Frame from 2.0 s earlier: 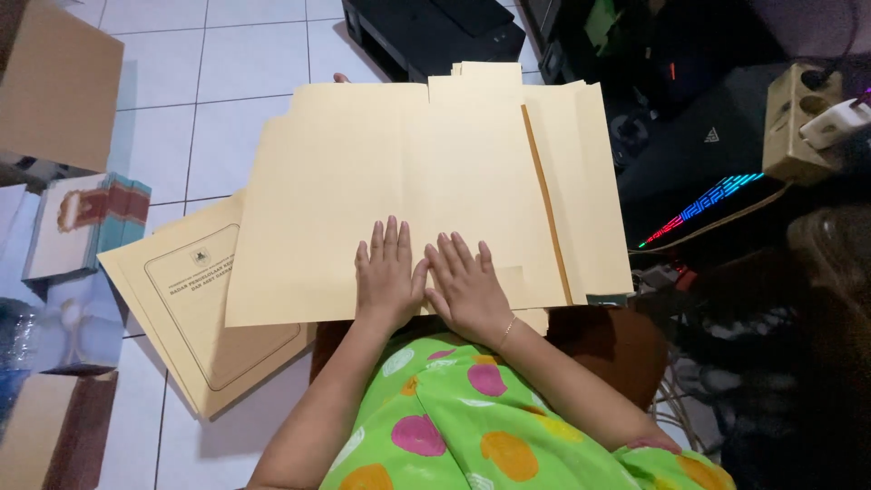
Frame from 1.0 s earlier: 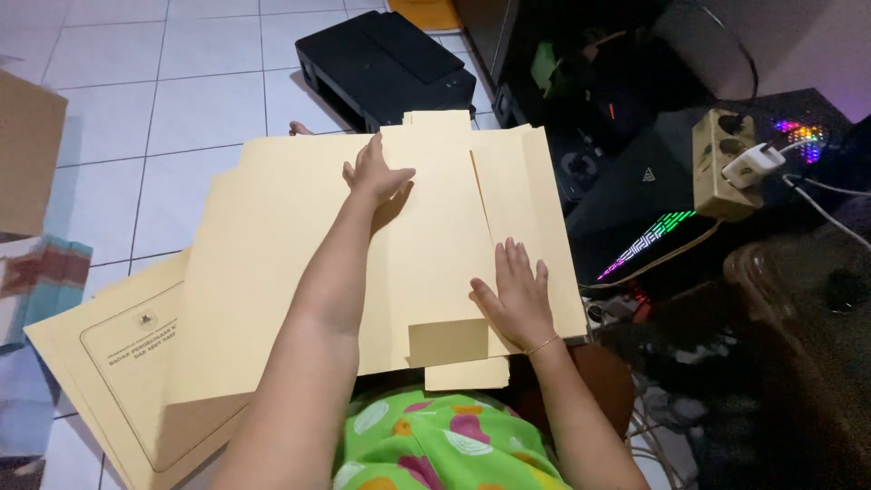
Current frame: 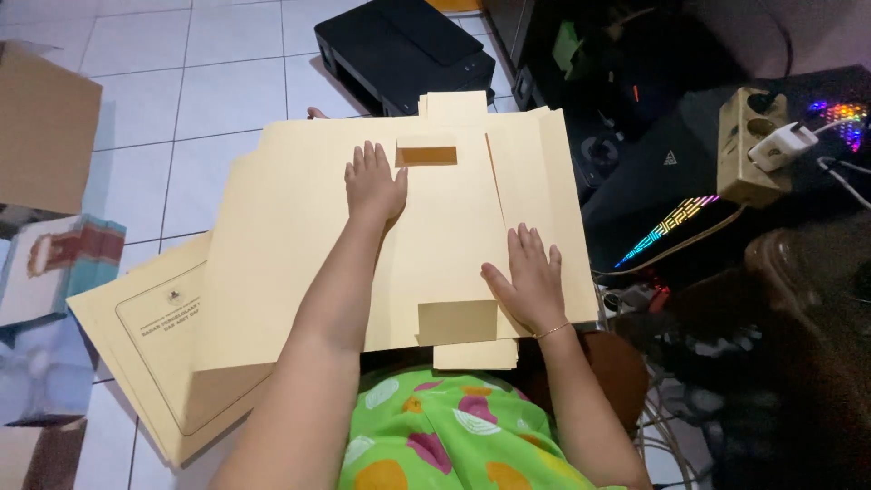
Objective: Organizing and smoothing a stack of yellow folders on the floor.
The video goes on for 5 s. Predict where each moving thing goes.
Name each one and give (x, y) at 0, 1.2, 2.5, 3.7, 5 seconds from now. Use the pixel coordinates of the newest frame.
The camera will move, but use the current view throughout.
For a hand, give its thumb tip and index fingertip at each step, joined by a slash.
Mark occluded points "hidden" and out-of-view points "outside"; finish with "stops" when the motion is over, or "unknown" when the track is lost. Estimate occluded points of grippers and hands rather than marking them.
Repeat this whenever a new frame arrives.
yellow printed paper folder: (401, 238) (410, 217) (430, 248) (420, 242) (427, 253)
left hand: (405, 168)/(379, 150) (466, 322)/(452, 254) (428, 262)/(402, 227) (390, 235)/(388, 221) (431, 243)/(397, 209)
right hand: (481, 263)/(511, 234) (470, 270)/(492, 242) (463, 250)/(477, 218) (471, 288)/(478, 252) (473, 313)/(478, 277)

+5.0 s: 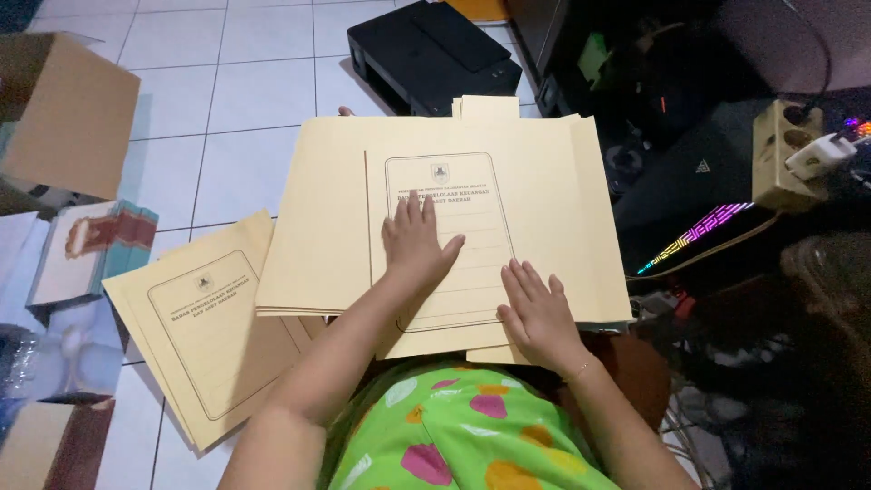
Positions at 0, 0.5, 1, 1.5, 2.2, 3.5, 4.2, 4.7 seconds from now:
yellow printed paper folder: (456, 245) (455, 236) (461, 234) (457, 236) (466, 233) (458, 230) (201, 295) (204, 328)
left hand: (461, 234)/(427, 201) (425, 169)/(387, 154) (467, 335)/(482, 292) (455, 177)/(431, 148) (472, 338)/(485, 292) (394, 331)/(387, 324) (178, 427)/(167, 415) (190, 426)/(185, 423)
right hand: (500, 305)/(504, 270) (501, 302)/(503, 266) (505, 301)/(510, 265) (504, 302)/(507, 266) (508, 302)/(512, 266) (549, 298)/(563, 281) (311, 329)/(298, 307) (267, 339)/(281, 330)

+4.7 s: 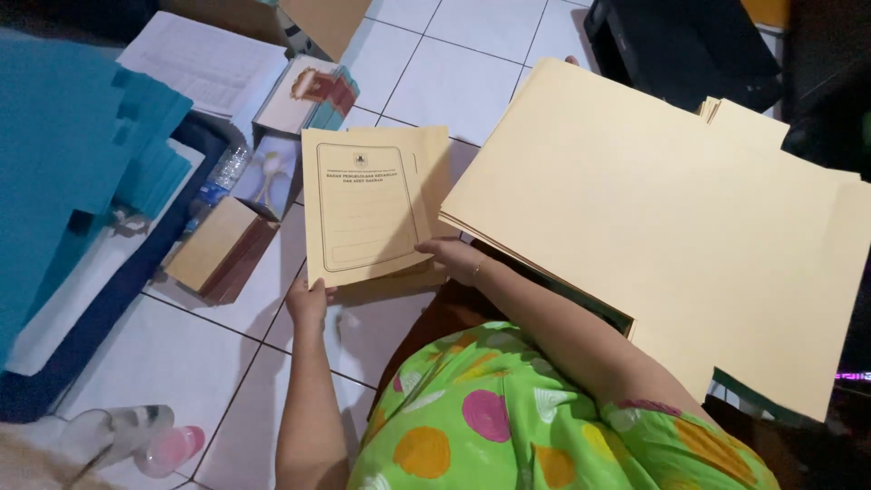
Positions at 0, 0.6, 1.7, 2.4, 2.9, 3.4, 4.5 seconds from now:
yellow printed paper folder: (367, 208) (420, 195) stops
yellow printed paper folder: (660, 211) (660, 211) (635, 215) (647, 214) (629, 210) stops
left hand: (316, 281)/(311, 277) (551, 244)/(539, 203) (642, 265)/(623, 211) (639, 273)/(612, 219) (637, 273)/(612, 218) (635, 270)/(612, 215) (618, 257)/(606, 216)
right hand: (417, 243)/(424, 242) (757, 321)/(783, 302) (743, 219)/(778, 211) (735, 319)/(807, 287) (734, 184)/(773, 179) (719, 280)/(763, 269) (614, 282)/(642, 257)

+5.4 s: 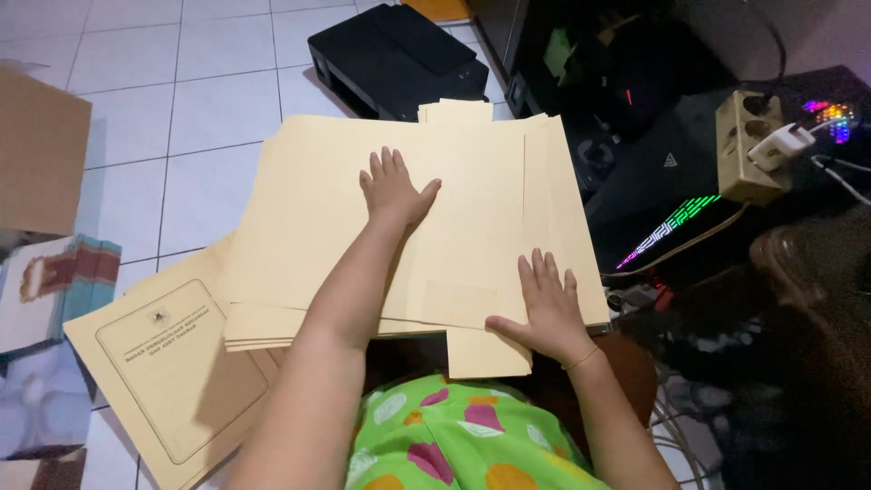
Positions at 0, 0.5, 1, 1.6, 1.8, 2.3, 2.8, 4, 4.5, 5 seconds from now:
yellow printed paper folder: (415, 231) (396, 271) (393, 274) (396, 281) (389, 278) (400, 280) (401, 281) (370, 253) (440, 208) (439, 243)
left hand: (437, 179)/(396, 156) (392, 229)/(346, 209) (401, 180)/(364, 164) (408, 239)/(372, 213) (405, 175)/(368, 157) (403, 173)/(389, 155) (411, 170)/(377, 160) (173, 327)/(165, 332) (453, 256)/(445, 217) (455, 287)/(430, 242)
right hand: (483, 319)/(523, 260) (474, 309)/(501, 265) (467, 296)/(499, 260) (465, 299)/(497, 262) (467, 299)/(497, 262) (468, 299)/(497, 261) (468, 300)/(498, 263) (459, 271)/(491, 241) (568, 235)/(535, 210) (431, 202)/(446, 175)

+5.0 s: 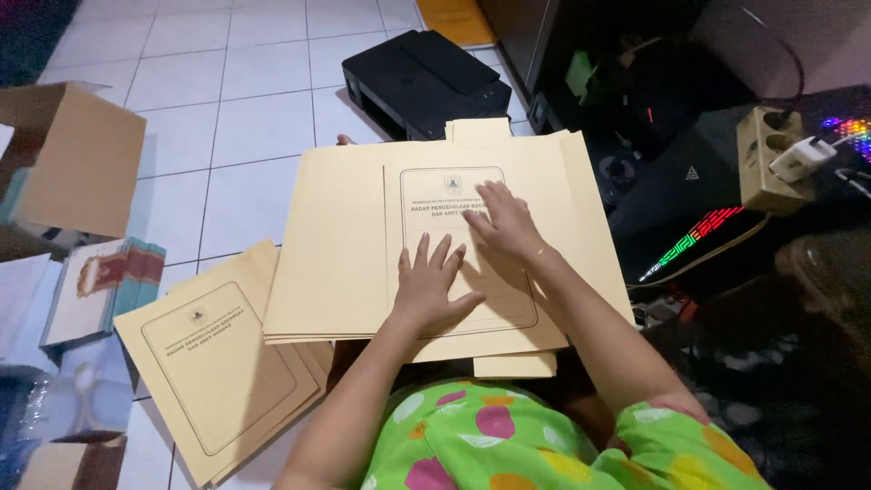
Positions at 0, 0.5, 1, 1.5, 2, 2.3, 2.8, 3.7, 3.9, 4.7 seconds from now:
left hand: (487, 294)/(461, 251) (479, 281)/(454, 244) (435, 260)/(418, 235) (442, 257)/(423, 242) (442, 255)/(423, 242) (442, 254)/(423, 241) (441, 256)/(422, 244) (454, 262)/(424, 237) (455, 264)/(422, 236) (434, 231)/(397, 210)
right hand: (463, 211)/(476, 186) (486, 189)/(509, 167) (464, 334)/(471, 296) (454, 174)/(468, 153) (507, 306)/(521, 273) (452, 310)/(452, 272) (475, 172)/(494, 150) (439, 209)/(436, 184) (474, 182)/(493, 161) (482, 225)/(496, 199)

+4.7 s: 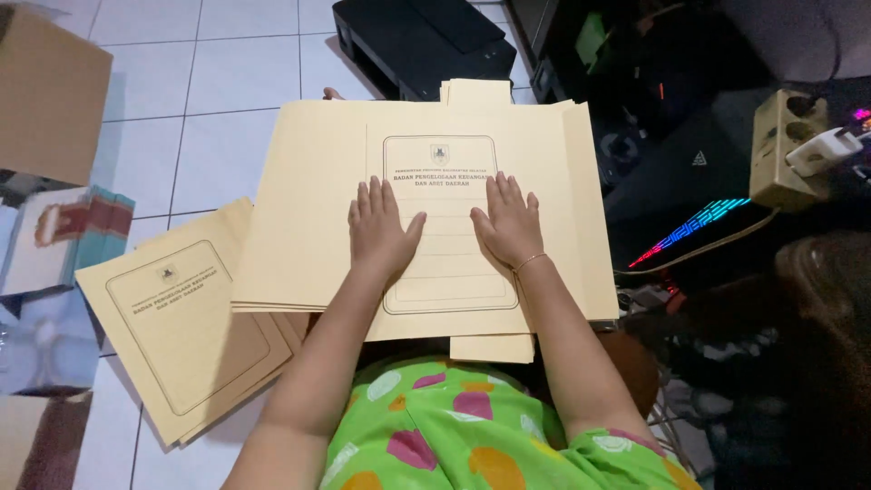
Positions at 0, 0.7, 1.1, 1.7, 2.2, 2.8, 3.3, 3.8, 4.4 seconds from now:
yellow printed paper folder: (446, 225) (446, 227) (446, 225) (447, 226) (447, 224) (448, 225) (445, 227) (451, 224) (299, 245)
left hand: (422, 212)/(385, 187) (465, 178)/(454, 146) (417, 190)/(381, 169) (474, 262)/(470, 224) (420, 161)/(386, 141) (469, 290)/(478, 244) (425, 200)/(393, 175) (375, 326)/(371, 325) (245, 367)/(249, 355)
right hand: (473, 208)/(489, 181) (477, 210)/(489, 184) (477, 213)/(487, 187) (480, 213)/(488, 189) (481, 213)/(484, 191) (481, 213)/(486, 192) (481, 218)/(482, 199) (549, 299)/(562, 291) (405, 317)/(400, 273)

